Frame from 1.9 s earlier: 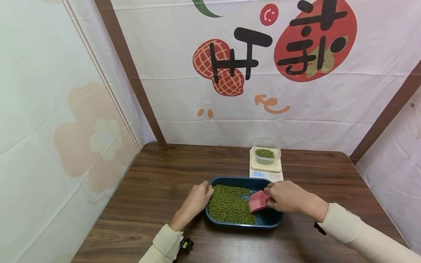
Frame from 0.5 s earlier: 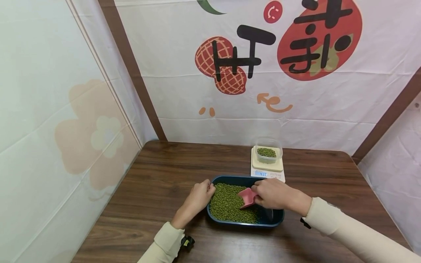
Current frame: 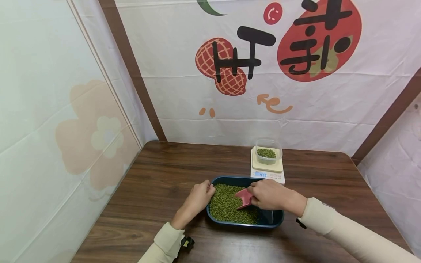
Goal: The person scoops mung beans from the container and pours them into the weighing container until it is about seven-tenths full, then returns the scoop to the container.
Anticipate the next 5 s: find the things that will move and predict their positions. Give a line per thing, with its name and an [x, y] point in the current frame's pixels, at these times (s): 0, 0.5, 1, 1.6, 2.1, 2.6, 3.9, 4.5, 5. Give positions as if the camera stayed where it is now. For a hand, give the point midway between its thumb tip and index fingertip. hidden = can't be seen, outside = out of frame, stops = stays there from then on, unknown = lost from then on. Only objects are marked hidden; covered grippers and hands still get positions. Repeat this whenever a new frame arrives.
pink plastic scoop: [245, 198] [242, 198] [240, 198] [237, 199] [233, 199] [229, 201] stops
right hand: [245, 197] [241, 197] [239, 197] [234, 197] [229, 200] [226, 201] [225, 202] [228, 202] [232, 200]

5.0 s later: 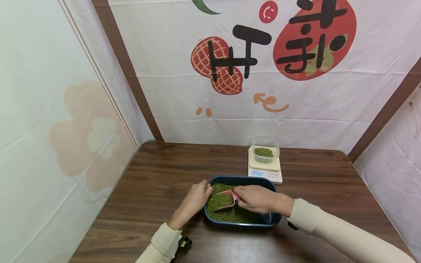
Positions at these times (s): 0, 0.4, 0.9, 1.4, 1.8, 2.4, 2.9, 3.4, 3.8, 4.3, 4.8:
pink plastic scoop: [226, 199] [229, 196] [233, 191] [235, 187] [239, 184] [245, 180] [246, 176] [250, 170] [254, 167] [256, 163] [261, 159]
right hand: [229, 200] [234, 196] [238, 192] [240, 189] [245, 187] [250, 182] [252, 178] [255, 173] [257, 169] [261, 167] [265, 163]

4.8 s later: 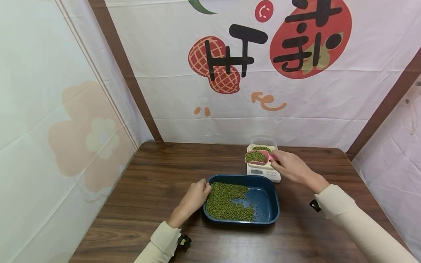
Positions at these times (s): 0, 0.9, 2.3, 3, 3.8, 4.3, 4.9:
pink plastic scoop: [259, 157] [265, 150] [274, 146] [275, 145] stops
right hand: [263, 162] [270, 156] [278, 151] stops

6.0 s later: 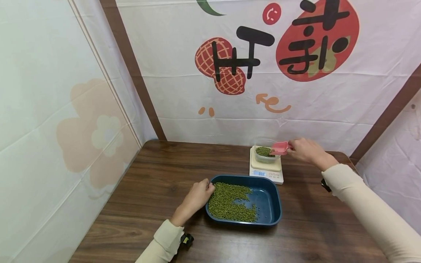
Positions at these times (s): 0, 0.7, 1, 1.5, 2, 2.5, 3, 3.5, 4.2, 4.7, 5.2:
pink plastic scoop: [280, 148] [279, 149] [279, 150] [277, 151] [272, 155] [267, 162] [260, 174] [261, 181] [265, 191] [267, 197] [268, 202]
right hand: [280, 151] [281, 151] [280, 153] [279, 154] [276, 158] [270, 164] [264, 175] [265, 181] [268, 190] [269, 194] [269, 198]

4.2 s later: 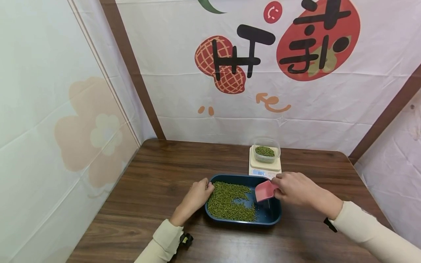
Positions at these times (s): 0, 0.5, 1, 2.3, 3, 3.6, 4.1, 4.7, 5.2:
pink plastic scoop: [265, 191] [267, 197] [268, 202] [258, 205] [250, 205] [246, 205] [243, 206] [238, 205] [236, 204]
right hand: [268, 189] [269, 194] [268, 198] [259, 203] [251, 205] [247, 206] [244, 206] [239, 205] [236, 205]

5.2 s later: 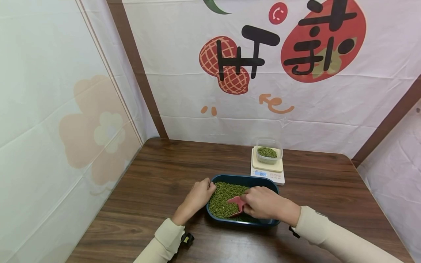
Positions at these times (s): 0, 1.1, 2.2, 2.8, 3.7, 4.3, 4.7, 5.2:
pink plastic scoop: [237, 205] [230, 204] [228, 205] [228, 205] [228, 199] [234, 194] [237, 190] [241, 185]
right hand: [238, 205] [228, 206] [228, 206] [228, 206] [232, 200] [240, 196] [242, 192] [245, 187]

